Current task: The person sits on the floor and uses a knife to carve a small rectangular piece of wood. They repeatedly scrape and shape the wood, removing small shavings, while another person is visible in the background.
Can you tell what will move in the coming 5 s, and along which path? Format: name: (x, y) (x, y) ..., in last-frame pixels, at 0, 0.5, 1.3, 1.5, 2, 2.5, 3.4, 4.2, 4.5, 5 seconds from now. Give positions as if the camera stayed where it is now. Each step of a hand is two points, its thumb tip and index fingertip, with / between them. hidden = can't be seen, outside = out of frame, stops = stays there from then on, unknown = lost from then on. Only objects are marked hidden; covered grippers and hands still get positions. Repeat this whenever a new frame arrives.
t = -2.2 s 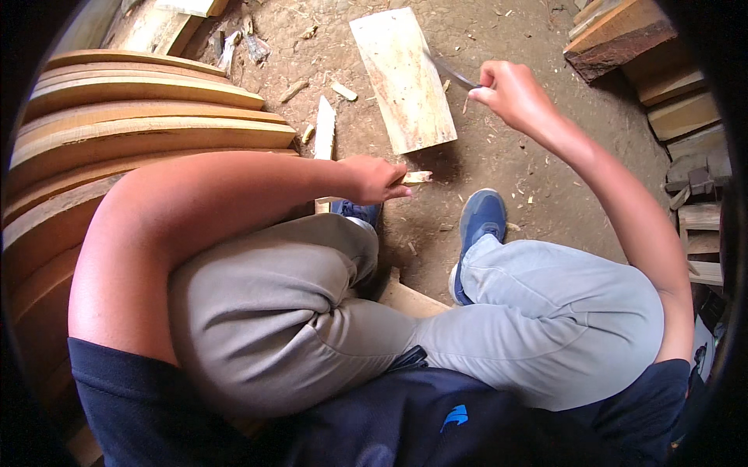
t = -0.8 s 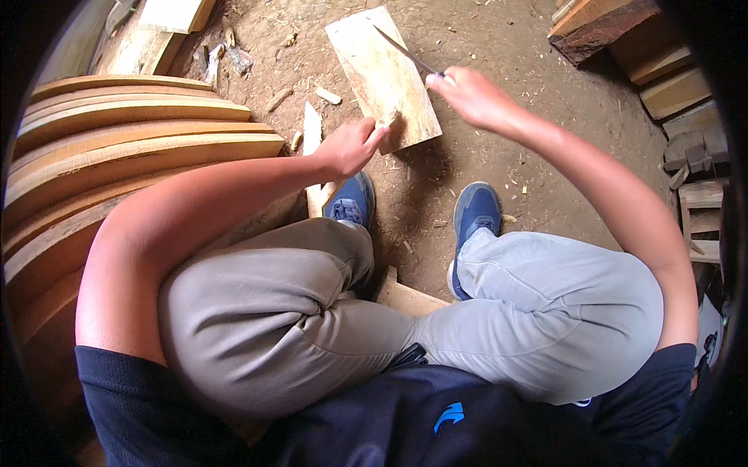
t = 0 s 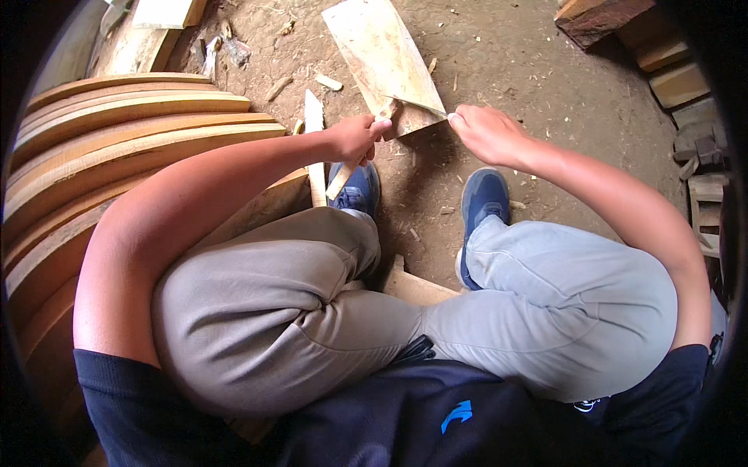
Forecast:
curved-blade knife: (432, 111) (430, 108) (436, 105) (436, 101) (438, 100) (440, 99) (438, 100) (432, 99) stops
left hand: (390, 121)/(375, 143) (393, 121)/(381, 147) (401, 120)/(386, 149) (402, 119)/(385, 150) (403, 117)/(386, 156) (404, 116)/(387, 150) (402, 114)/(378, 153) (398, 114)/(373, 155) stops
right hand: (454, 116)/(466, 128) (462, 126)/(466, 127) (466, 117)/(473, 122) (472, 118)/(474, 117) (477, 113)/(481, 118) (476, 110)/(480, 112) (477, 113)/(480, 115) (474, 116)/(476, 117) (473, 141)/(465, 118) (479, 142)/(469, 119)

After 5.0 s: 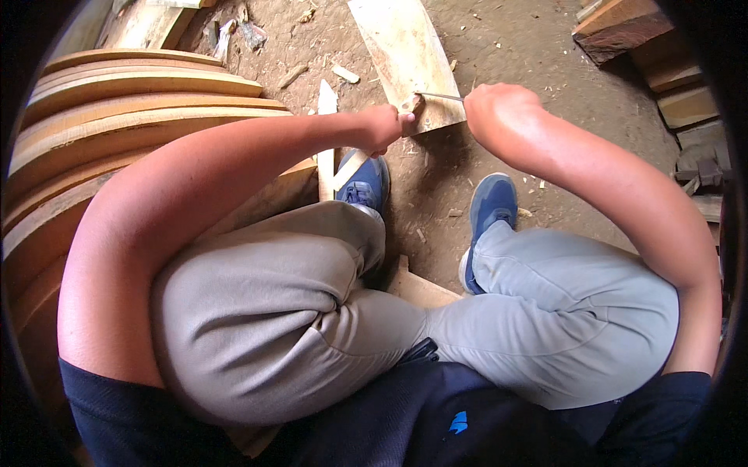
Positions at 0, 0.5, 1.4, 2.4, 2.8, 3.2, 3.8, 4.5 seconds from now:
right hand: (498, 144)/(489, 121) (495, 134)/(491, 124) (496, 130)/(490, 119) (491, 149)/(482, 122) (499, 153)/(491, 127) (491, 159)/(482, 127) (496, 157)/(485, 129) (492, 153)/(483, 128)

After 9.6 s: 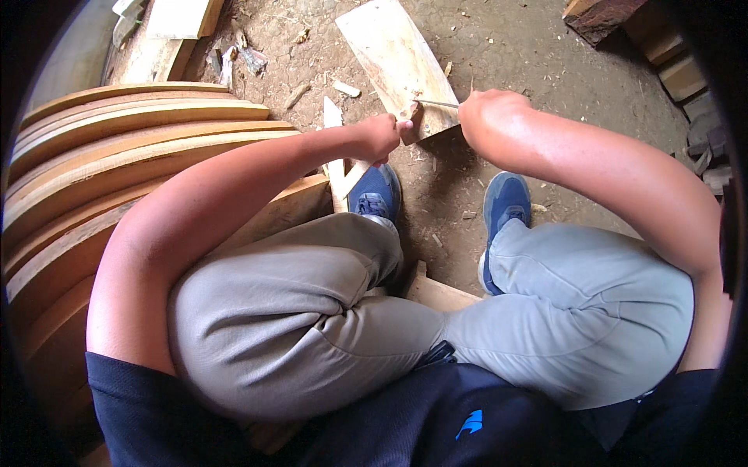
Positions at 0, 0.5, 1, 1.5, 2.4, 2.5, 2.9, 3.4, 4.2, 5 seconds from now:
curved-blade knife: (450, 105) (450, 103) (446, 101) (450, 104) (448, 103) (446, 103) (453, 104) (449, 103) (454, 104) (443, 63)
right hand: (498, 161)/(487, 128) (495, 158)/(485, 123) (493, 156)/(483, 123) (500, 152)/(488, 123) (495, 154)/(484, 120) (490, 154)/(480, 122) (492, 137)/(487, 120) (492, 137)/(484, 122) (494, 126)/(491, 120) (476, 90)/(480, 88)

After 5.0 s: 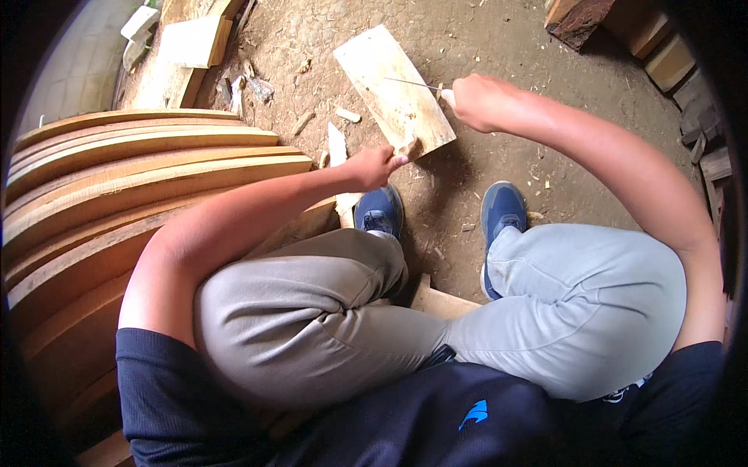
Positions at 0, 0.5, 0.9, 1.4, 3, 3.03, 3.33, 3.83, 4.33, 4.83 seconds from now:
curved-blade knife: (429, 86) (445, 110) (442, 113) (448, 112) (454, 114) stops
small rectangular wooden stick: (376, 174) (386, 163) (388, 167) (390, 165) (394, 166) (394, 166) (391, 171) (393, 175) (399, 175) (400, 175)
left hand: (407, 157)/(388, 168) (423, 158)/(405, 166) (425, 163)/(406, 170) (428, 165)/(410, 169) (431, 167)/(407, 172) (430, 167)/(406, 172) (428, 166)/(405, 168) (432, 165)/(404, 175) (430, 166)/(408, 179) (424, 164)/(413, 177)
right hand: (460, 108)/(465, 106) (436, 134)/(449, 145) (440, 138)/(446, 145) (440, 140)/(444, 144) (446, 140)/(448, 143) stops

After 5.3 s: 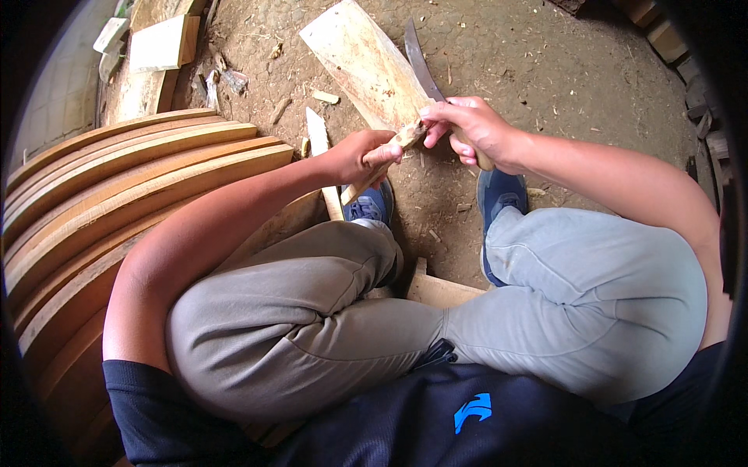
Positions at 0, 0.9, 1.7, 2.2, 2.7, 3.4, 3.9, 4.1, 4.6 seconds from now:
curved-blade knife: (431, 90) (436, 73) (452, 30) (442, 27) (426, 83) (424, 77) (432, 85) (425, 89) (424, 89)
small rectangular wooden stick: (381, 162) (368, 168) (373, 182) (372, 173) (370, 162) (383, 164) stops
left hand: (404, 147)/(397, 161) (394, 127)/(383, 151) (409, 162)/(394, 172) (406, 155)/(391, 161) (393, 125)/(386, 150) (395, 126)/(400, 157) (395, 122)/(402, 153) (394, 121)/(399, 156) (394, 121)/(396, 158)
right hand: (429, 112)/(431, 125) (460, 82)/(484, 94) (465, 48)/(475, 41) (447, 39)/(463, 35) (442, 86)/(470, 89) (445, 74)/(477, 80) (452, 82)/(484, 89) (444, 84)/(476, 88) (440, 85)/(474, 88)

